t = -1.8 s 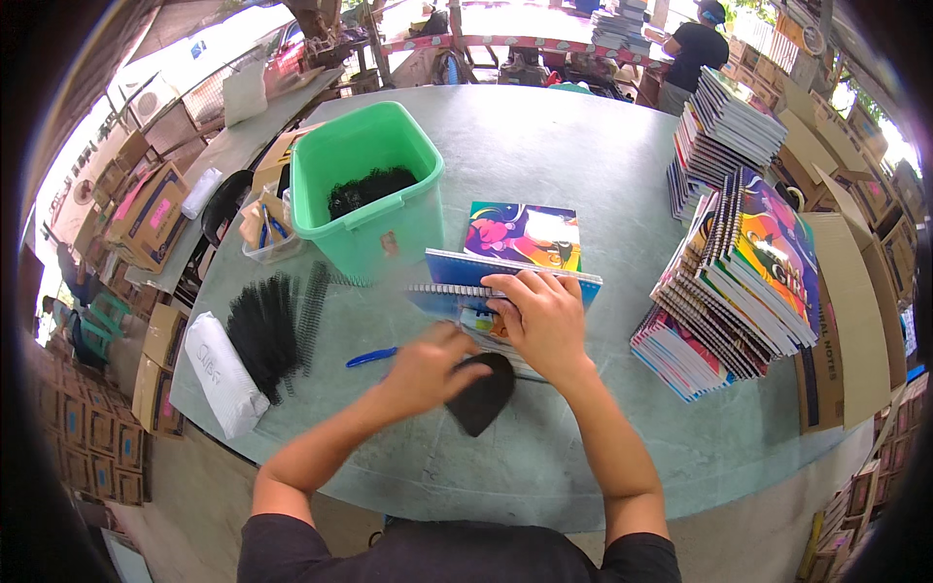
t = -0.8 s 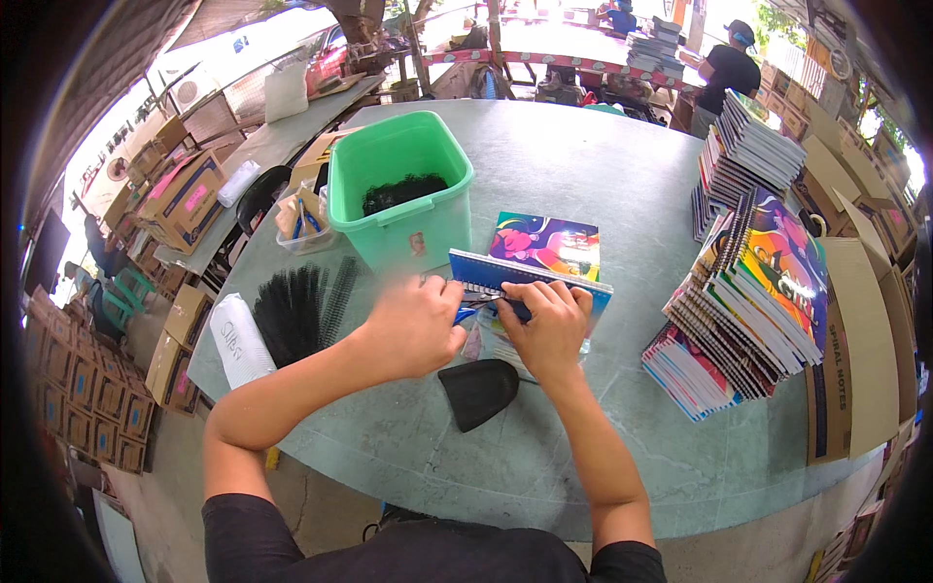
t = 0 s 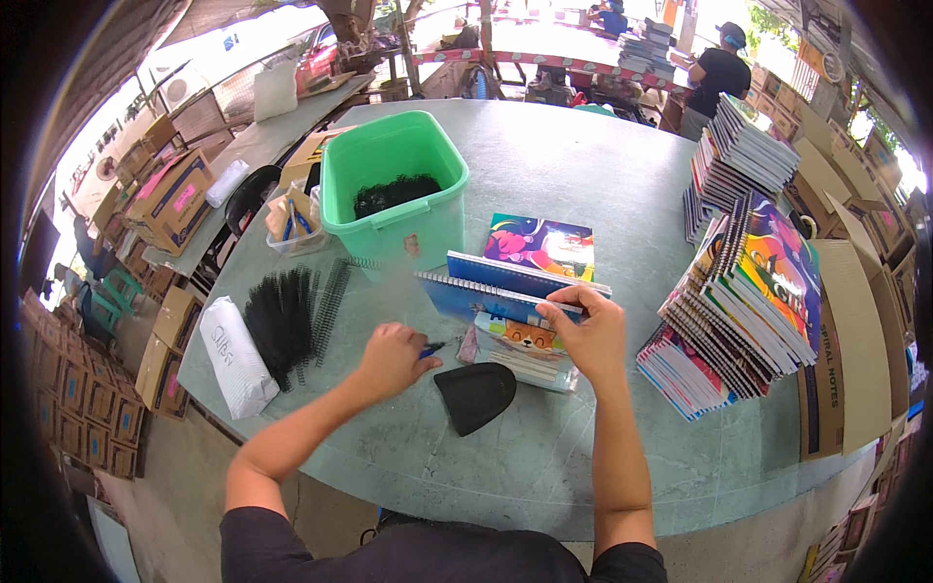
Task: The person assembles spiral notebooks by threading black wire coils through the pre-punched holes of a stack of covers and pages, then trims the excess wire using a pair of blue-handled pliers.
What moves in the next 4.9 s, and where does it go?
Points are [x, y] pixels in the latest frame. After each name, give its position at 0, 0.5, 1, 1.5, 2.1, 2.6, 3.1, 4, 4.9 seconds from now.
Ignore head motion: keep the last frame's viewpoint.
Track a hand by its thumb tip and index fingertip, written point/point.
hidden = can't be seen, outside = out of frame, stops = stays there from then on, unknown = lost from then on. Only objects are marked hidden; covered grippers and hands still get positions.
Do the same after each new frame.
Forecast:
blue-handled pliers: [429, 350] [427, 351] [425, 353] [422, 356] [422, 356] [422, 356] [422, 356] [405, 297] [382, 328]
black rubber pad: [475, 396] [497, 327] [502, 303] [526, 307] [524, 419] stops
blue-backed colorful notebook: [496, 305] [526, 297] [536, 311] [557, 315] [509, 301] [501, 304] [528, 308] [491, 312] [508, 312]
black wire coil: [464, 283] [485, 273] hidden hidden [489, 287] [492, 294] [513, 296] [519, 288] [529, 288]
left hand: [442, 366]/[429, 341] [483, 304]/[488, 281] [492, 305]/[498, 284] [517, 304]/[528, 284] [536, 384]/[548, 374] [569, 331]/[580, 307] [542, 358]/[548, 328] [437, 309]/[434, 307] [428, 308]/[444, 327]
right hand: [540, 309]/[549, 298] [553, 307]/[553, 302] [558, 307]/[554, 303] [589, 303]/[553, 302] [567, 309]/[551, 291] [564, 330]/[565, 331] [575, 333]/[579, 312] [451, 283]/[425, 270] [449, 287]/[455, 274]

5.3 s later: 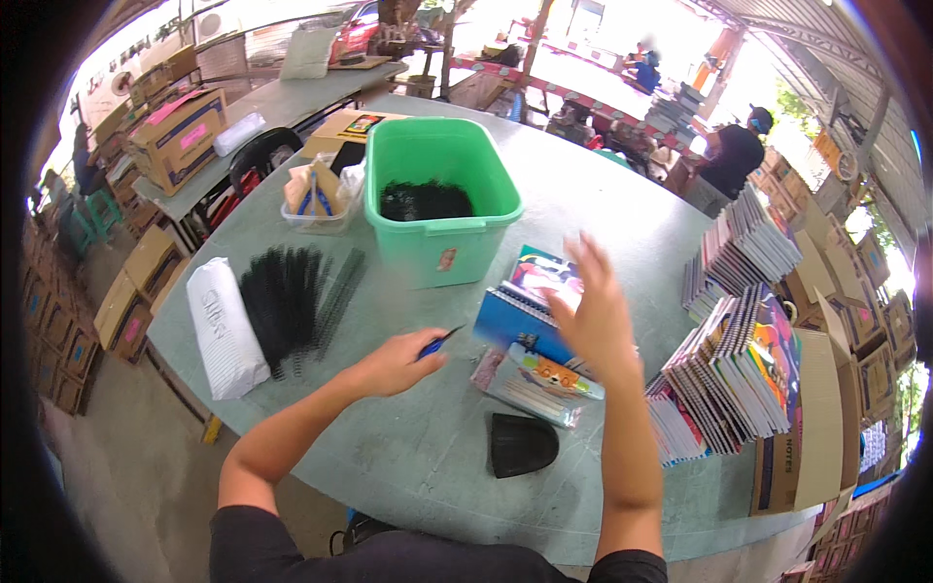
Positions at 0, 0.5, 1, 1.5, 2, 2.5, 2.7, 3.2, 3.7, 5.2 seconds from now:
blue-handled pliers: [434, 345] [438, 367] [433, 367] [437, 368] [416, 366] stops
black rubber pad: [522, 445] [522, 445] [522, 445] [522, 445] [522, 445] [522, 445] [522, 445] [522, 445] [522, 445] [506, 364]
blue-backed colorful notebook: [534, 329] [791, 249] [777, 350] stops
blue-backed colorful notebook: [539, 302] [539, 302] [539, 302] [539, 302] [560, 340] [546, 325] [569, 339] [577, 342] [568, 342] [558, 348]
black wire coil: [539, 313] [847, 265] [752, 316] [760, 318] stops
black wire coil: hidden hidden hidden hidden [340, 295] [345, 311] [445, 296] [439, 307] [434, 304] [457, 324]
left hand: [444, 363]/[443, 339] [429, 375]/[425, 347] [428, 375]/[423, 347] [443, 358]/[431, 329] [362, 342]/[350, 335] [368, 273]/[367, 252] [464, 302]/[468, 277] [492, 313]/[484, 307] [474, 310]/[467, 303] [475, 336]/[494, 314]
right hand: [550, 293]/[568, 240] [821, 296]/[834, 281] [806, 374]/[803, 365] [820, 374]/[819, 360] [639, 321]/[633, 325] [547, 315]/[566, 283] [513, 310]/[524, 294] [495, 318]/[512, 312] [510, 310]/[516, 297] [547, 336]/[552, 333]

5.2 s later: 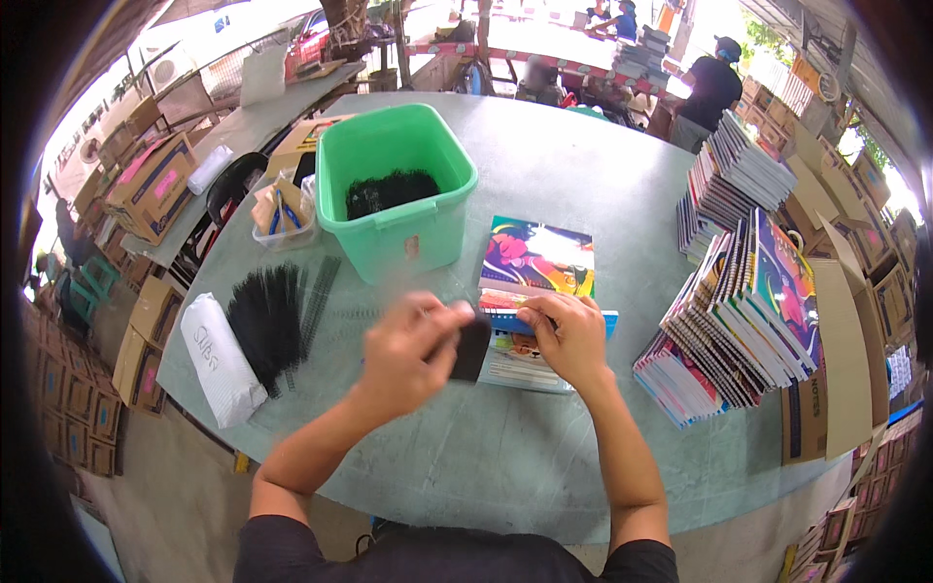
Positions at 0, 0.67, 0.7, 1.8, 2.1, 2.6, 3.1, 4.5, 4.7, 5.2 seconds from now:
blue-handled pliers: [393, 362] [393, 362] [393, 362] [393, 362] [393, 362] [393, 362] [393, 362] [419, 325] stops
black rubber pad: [465, 348] [485, 381] [491, 377] [528, 353] [535, 322] [559, 329] [525, 443] stops
blue-backed colorful notebook: [536, 321] [532, 322] [536, 322] [557, 335] [563, 339] [585, 339] [561, 342] [513, 323] stops
black wire coil: [420, 313] [494, 299] [496, 300] [552, 321] [542, 324] [526, 329] [510, 334] [518, 302] [522, 303] [525, 308]
left hand: [439, 323]/[451, 297] [484, 359]/[501, 338] [485, 342]/[502, 320] [515, 333]/[529, 306] [526, 318]/[529, 292] [554, 337]/[568, 314] [563, 371]/[571, 343] [434, 337]/[439, 322] [442, 334]/[442, 319] [433, 337]/[434, 322]
right hand: [521, 310]/[527, 305] [577, 329]/[580, 318] [582, 328]/[582, 318] [572, 335]/[569, 325] [593, 333]/[568, 325] [606, 330]/[564, 325] [566, 351]/[562, 331] [455, 293]/[433, 275] [459, 295]/[431, 282] [449, 301]/[426, 291]

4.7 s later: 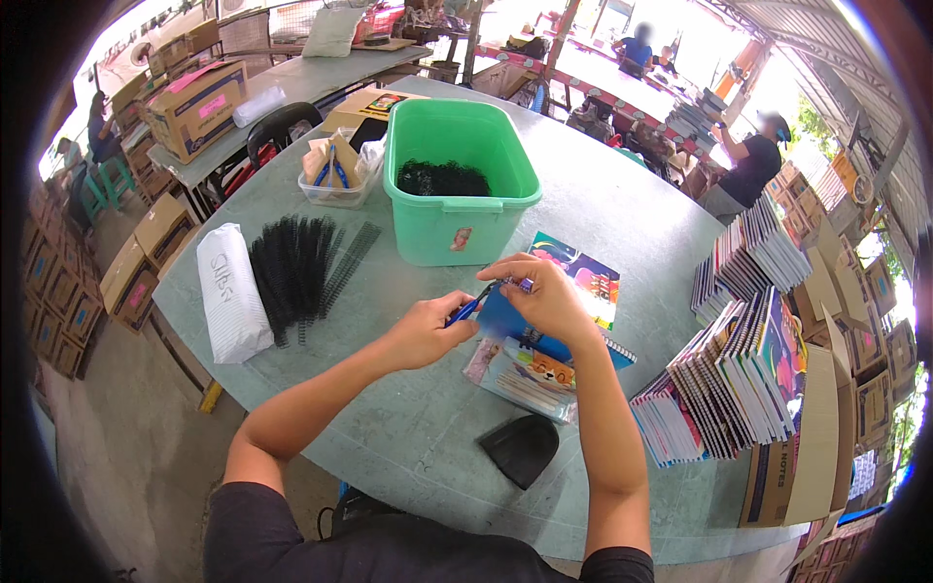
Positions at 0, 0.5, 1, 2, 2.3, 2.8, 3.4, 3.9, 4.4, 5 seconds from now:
blue-handled pliers: [465, 309] [463, 307] [455, 310] [417, 335] [461, 327] [457, 372] stops
blue-backed colorful notebook: [548, 332] [547, 336] [545, 340] [554, 326] [640, 310] [794, 369] [786, 353] stops
black wire coil: [557, 315] [557, 320] [555, 324] [564, 302] [654, 277] [775, 327] [765, 319] stops
left hand: [478, 325]/[478, 311] [469, 326]/[469, 312] [465, 325]/[460, 312] [430, 351]/[431, 333] [460, 335]/[459, 321] [448, 384]/[449, 352] [453, 391]/[453, 355] stops
right hand: [504, 292]/[482, 274] [494, 296]/[474, 281] [489, 298]/[471, 288] [605, 342]/[620, 311] [691, 329]/[695, 322] [764, 372]/[773, 352] [668, 301]/[678, 281] [532, 302]/[520, 272] [544, 307]/[530, 278] [548, 303]/[534, 277]

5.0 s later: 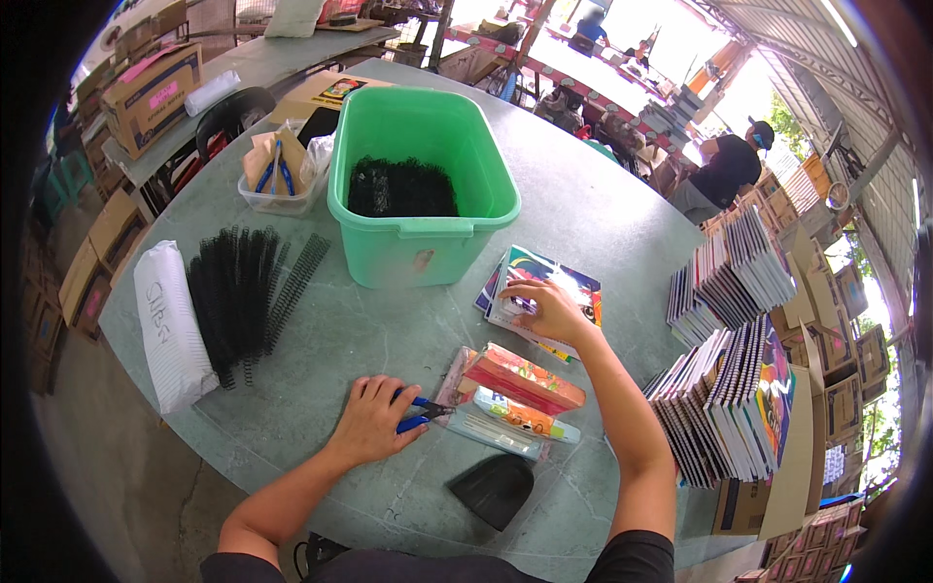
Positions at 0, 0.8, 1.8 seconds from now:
blue-handled pliers: [417, 411] [417, 411] [419, 438]
colorful unbound notebook: [548, 297] [548, 298] [612, 313]
right hand: [518, 325]/[502, 296] [508, 332]/[496, 301] [653, 283]/[667, 257]

